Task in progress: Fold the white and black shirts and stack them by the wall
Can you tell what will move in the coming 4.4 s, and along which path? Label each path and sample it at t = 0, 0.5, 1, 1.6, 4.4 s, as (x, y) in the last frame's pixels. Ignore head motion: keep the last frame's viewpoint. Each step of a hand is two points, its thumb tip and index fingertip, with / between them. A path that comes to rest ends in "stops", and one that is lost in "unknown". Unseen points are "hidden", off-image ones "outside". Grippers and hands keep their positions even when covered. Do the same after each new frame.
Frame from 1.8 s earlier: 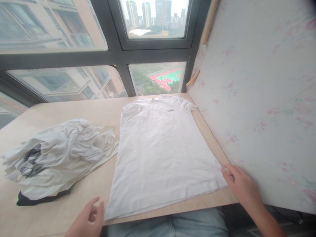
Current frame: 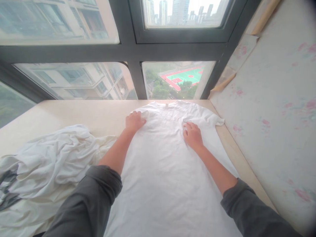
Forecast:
left hand: (144, 120)/(141, 116) (115, 117)/(114, 119) (120, 115)/(118, 117) (143, 131)/(145, 129) (172, 145)/(170, 134)

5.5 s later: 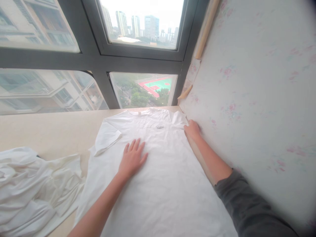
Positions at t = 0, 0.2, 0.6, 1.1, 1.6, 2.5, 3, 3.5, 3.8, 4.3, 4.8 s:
right hand: (186, 126)/(188, 123) (182, 119)/(185, 118) (183, 122)/(185, 121) (187, 126)/(187, 124) (189, 128)/(190, 127) (181, 121)/(184, 120) (180, 118)/(182, 117) (180, 114)/(182, 114) (174, 123)/(171, 112) (180, 129)/(178, 125) (186, 131)/(182, 128)

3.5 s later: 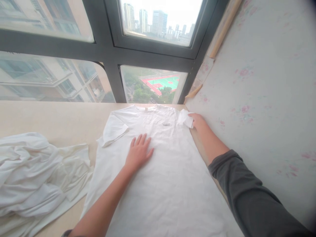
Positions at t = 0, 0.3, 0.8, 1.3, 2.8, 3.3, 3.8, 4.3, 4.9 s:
right hand: (187, 112)/(188, 112) (180, 121)/(178, 110) (185, 127)/(183, 123) (191, 129)/(188, 126) (176, 125)/(177, 119) (197, 193)/(192, 181) (214, 226)/(209, 209) (218, 233)/(214, 214) (217, 232)/(213, 213)

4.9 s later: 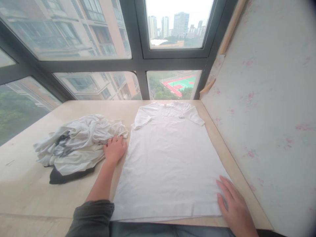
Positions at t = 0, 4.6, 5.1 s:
white T-shirt: (170, 153) (170, 154) (181, 153)
right hand: (218, 195)/(216, 182) (134, 112)/(137, 111) (162, 111)/(164, 111)

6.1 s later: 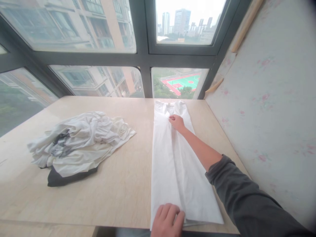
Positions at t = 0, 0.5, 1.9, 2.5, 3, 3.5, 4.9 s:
white T-shirt: (177, 155) (177, 152) (178, 154) (178, 154) (179, 164) (183, 171) (176, 156)
left hand: (174, 216)/(182, 219) (175, 219)/(183, 220) (180, 220)/(187, 221) (172, 224)/(171, 207) unknown
right hand: (170, 121)/(169, 120) (184, 142)/(179, 139) (203, 221)/(189, 212) (204, 226)/(199, 203) outside/(211, 225) (249, 197)/(240, 198) (215, 181)/(201, 177)

